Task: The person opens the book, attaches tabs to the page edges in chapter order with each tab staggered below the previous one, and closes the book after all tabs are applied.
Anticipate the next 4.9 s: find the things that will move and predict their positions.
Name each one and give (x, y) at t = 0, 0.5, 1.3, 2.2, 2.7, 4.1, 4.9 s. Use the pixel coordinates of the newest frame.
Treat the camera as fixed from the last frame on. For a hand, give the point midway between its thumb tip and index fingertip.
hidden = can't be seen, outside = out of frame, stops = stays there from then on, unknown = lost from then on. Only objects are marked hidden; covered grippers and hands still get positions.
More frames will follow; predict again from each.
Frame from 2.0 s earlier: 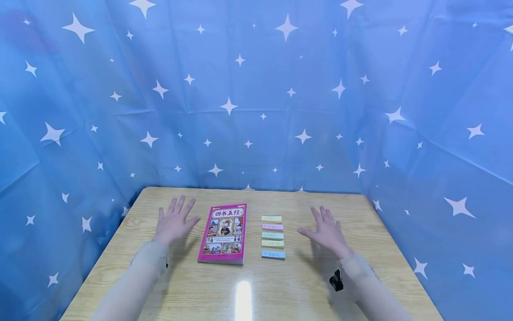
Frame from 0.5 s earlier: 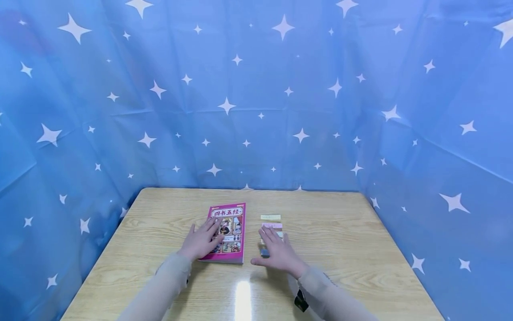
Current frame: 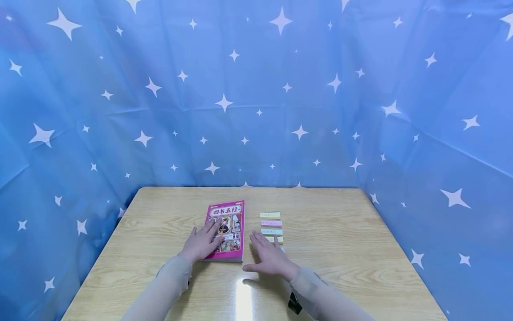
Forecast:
left hand: (228, 228) (232, 232) (232, 244) (231, 245) (230, 245) (231, 247) (222, 232)
right hand: (254, 251) (251, 254) (248, 258) stops

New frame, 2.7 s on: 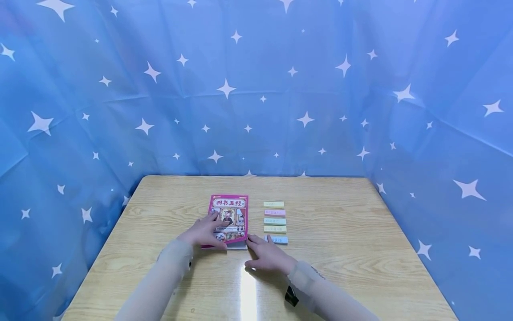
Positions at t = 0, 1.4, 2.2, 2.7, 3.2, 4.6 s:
pink illustrated book: (227, 221) (227, 222) (226, 214) (218, 214) (210, 215) (211, 215)
left hand: (234, 235) (235, 237) (225, 222) (199, 207) (207, 218) (210, 207)

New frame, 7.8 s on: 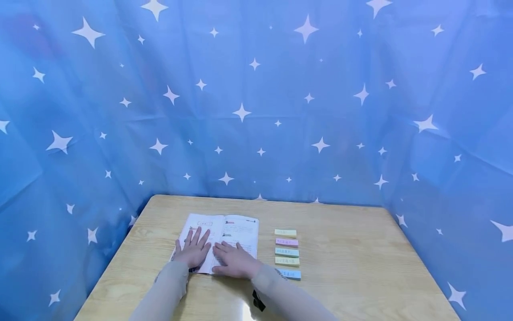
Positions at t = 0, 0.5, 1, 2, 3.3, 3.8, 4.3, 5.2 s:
left hand: (216, 237) (215, 238) (215, 238) (216, 238) (216, 239) (225, 237) (240, 240) (239, 241)
right hand: (219, 259) (219, 242) (221, 231) (220, 252) (212, 289) (214, 290) (214, 291) (288, 230)

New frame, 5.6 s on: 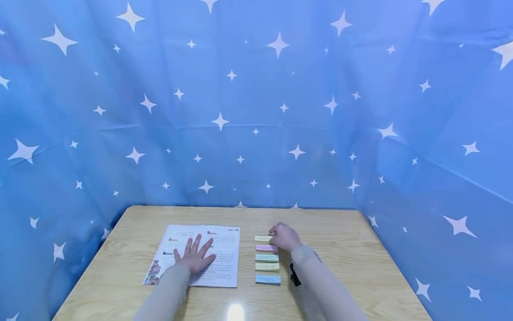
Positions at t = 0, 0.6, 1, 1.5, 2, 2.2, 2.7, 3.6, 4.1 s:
left hand: (219, 247) (219, 247) (219, 248) (219, 249) (254, 240) (260, 242) stops

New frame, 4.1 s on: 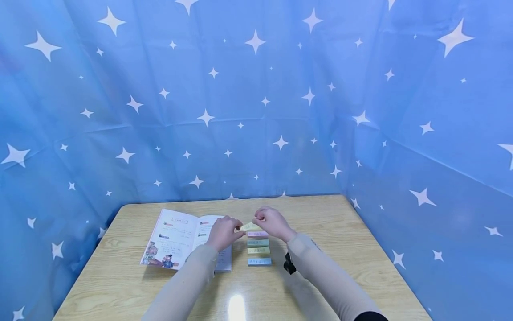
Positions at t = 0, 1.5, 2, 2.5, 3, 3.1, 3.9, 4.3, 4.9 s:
yellow sticky tab pad: (250, 228) (260, 271) stops
single yellow sticky tab: (249, 225) (253, 215) (246, 218) (237, 217) stops
left hand: (250, 231) (256, 273) (254, 268) (230, 230) (232, 228) (232, 228) (235, 232) stops
right hand: (262, 223) (268, 214) (262, 219) (250, 220) (248, 220) (248, 219) (245, 221) (246, 222) (246, 228)

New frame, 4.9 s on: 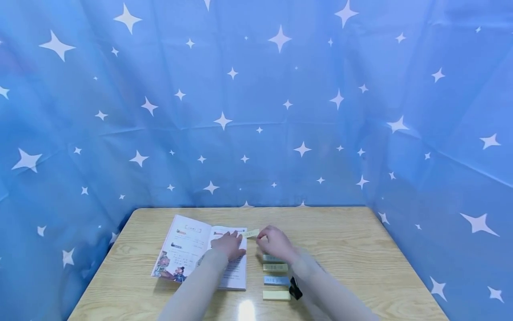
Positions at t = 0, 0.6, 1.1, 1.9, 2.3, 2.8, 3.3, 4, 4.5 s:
left hand: (249, 245) (248, 243) (251, 241) (254, 244) (253, 243) (250, 248) (238, 270) (246, 275) (246, 276)
right hand: (263, 242) (243, 300) (241, 300) (240, 302) (240, 304) (241, 303) (246, 300) (259, 306) (255, 312)

